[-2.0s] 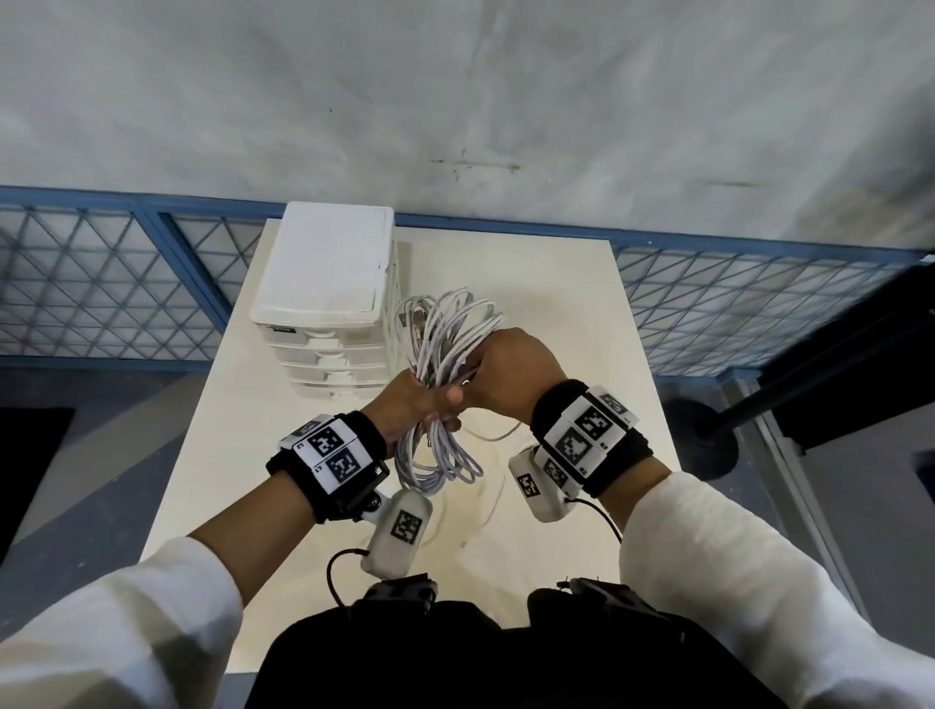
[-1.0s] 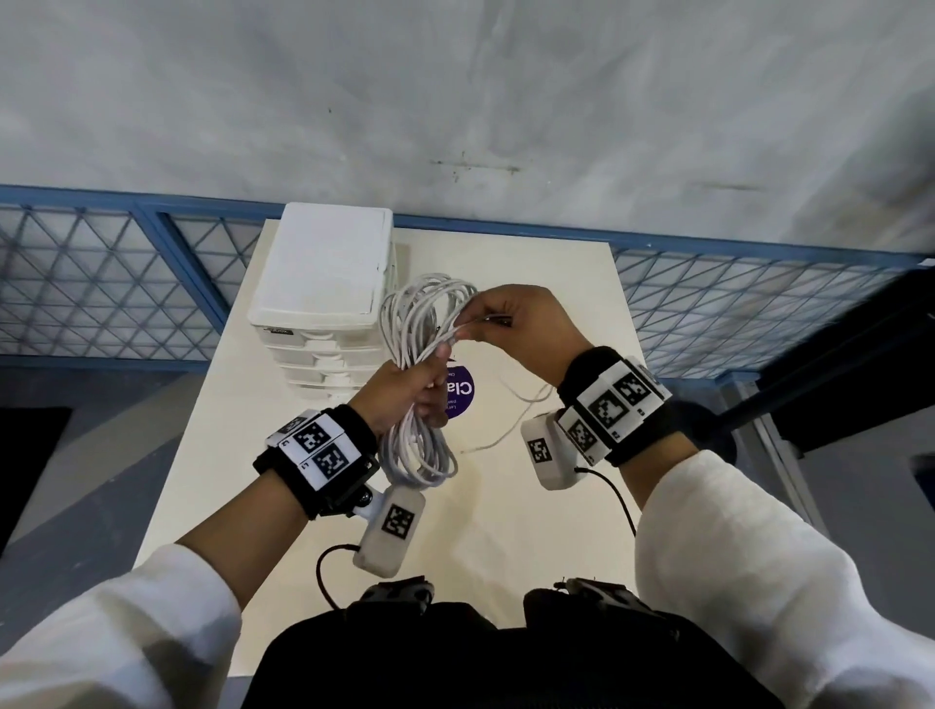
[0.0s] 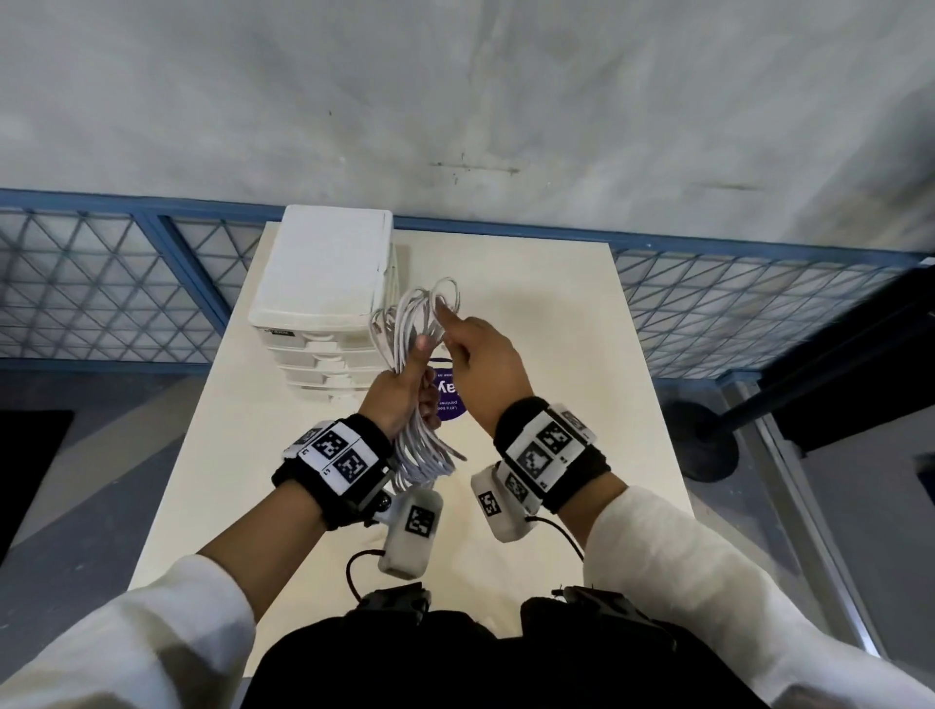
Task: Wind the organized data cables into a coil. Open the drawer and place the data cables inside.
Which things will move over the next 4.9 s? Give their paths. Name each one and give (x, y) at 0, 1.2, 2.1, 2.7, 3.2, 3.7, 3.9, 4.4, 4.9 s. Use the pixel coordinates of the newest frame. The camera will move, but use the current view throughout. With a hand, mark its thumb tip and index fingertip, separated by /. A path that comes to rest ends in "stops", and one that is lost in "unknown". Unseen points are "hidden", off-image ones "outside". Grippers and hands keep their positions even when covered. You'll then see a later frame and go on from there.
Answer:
bundle of white data cables: (416, 377) (386, 361) (406, 368) (463, 381) (421, 425) (393, 441) (388, 441) (415, 448) (374, 393)
translucent white plastic drawer: (324, 358) (324, 358) (324, 358) (324, 358) (324, 358) (314, 357) (321, 359) (322, 408) (322, 419)
left hand: (435, 331)/(436, 388) (392, 324)/(398, 358) (429, 332)/(429, 375) (466, 387)/(457, 372) (437, 446)/(425, 402) (312, 406)/(326, 358) (315, 407)/(332, 360) (296, 507)/(319, 457) (241, 410)/(255, 410)
right hand: (452, 336)/(434, 296) (491, 413)/(473, 415) (475, 356)/(474, 387) (443, 369)/(446, 378) (414, 396)/(404, 389) (386, 417)/(385, 417) (382, 415)/(379, 416) (406, 423)/(403, 419) (354, 384)/(353, 383)

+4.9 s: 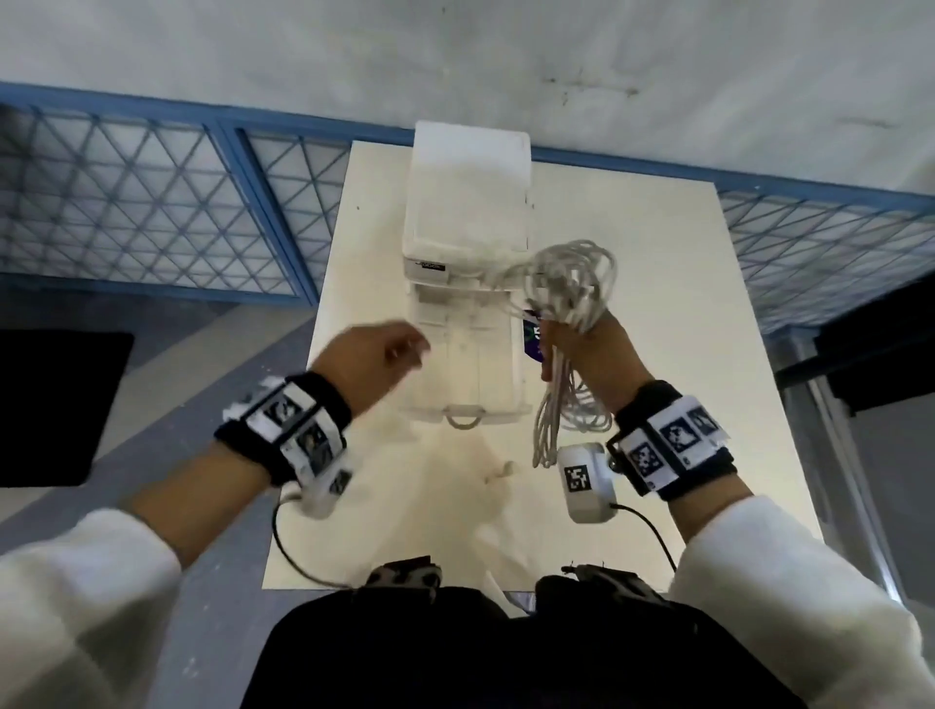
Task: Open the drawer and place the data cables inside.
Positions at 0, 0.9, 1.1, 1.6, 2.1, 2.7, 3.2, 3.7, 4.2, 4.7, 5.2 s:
bundle of white data cables: (565, 336) (493, 331) (469, 314) (457, 320) (447, 328) (450, 303) (453, 301) (446, 301) (457, 298) (472, 315) (470, 317)
left hand: (419, 346)/(428, 347) (425, 346)/(444, 227) (426, 347)/(442, 226) (437, 348)/(442, 232) (419, 341)/(445, 226) (425, 338)/(444, 224) (427, 336)/(444, 221) (430, 334)/(446, 219) (429, 312)/(444, 222) (441, 323)/(454, 222) (447, 323)/(452, 223)
right hand: (543, 326)/(542, 325) (478, 342)/(498, 298) (467, 340)/(506, 307) (459, 353)/(499, 290) (453, 354)/(474, 298) (462, 319)/(485, 294) (471, 361)/(445, 300) (461, 327)/(440, 283) (454, 335)/(476, 288) (484, 363)/(470, 331) (460, 378)/(468, 340)

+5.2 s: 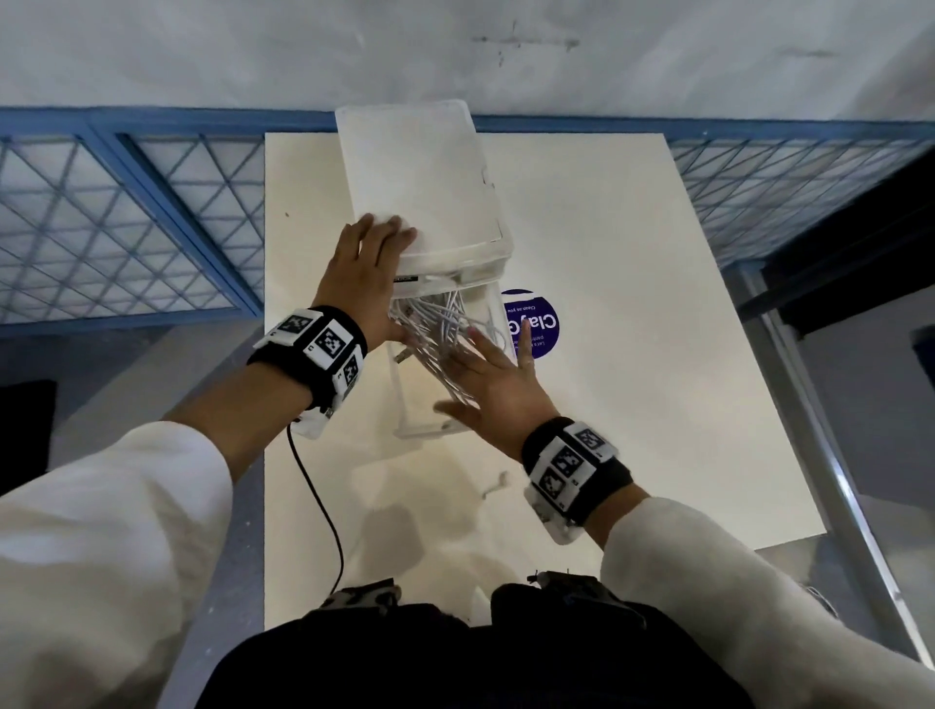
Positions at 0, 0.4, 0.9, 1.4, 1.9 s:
translucent white plastic drawer: (444, 364) (453, 359) (443, 308) (441, 303) (444, 299)
left hand: (417, 348)/(403, 233) (418, 344)/(405, 233) (422, 345)/(407, 234) (411, 338)/(407, 236) (404, 307)/(408, 234)
right hand: (442, 409)/(443, 361) (487, 413)/(461, 370) (474, 327)/(441, 290) (474, 319)/(524, 240) (469, 298)/(507, 251)

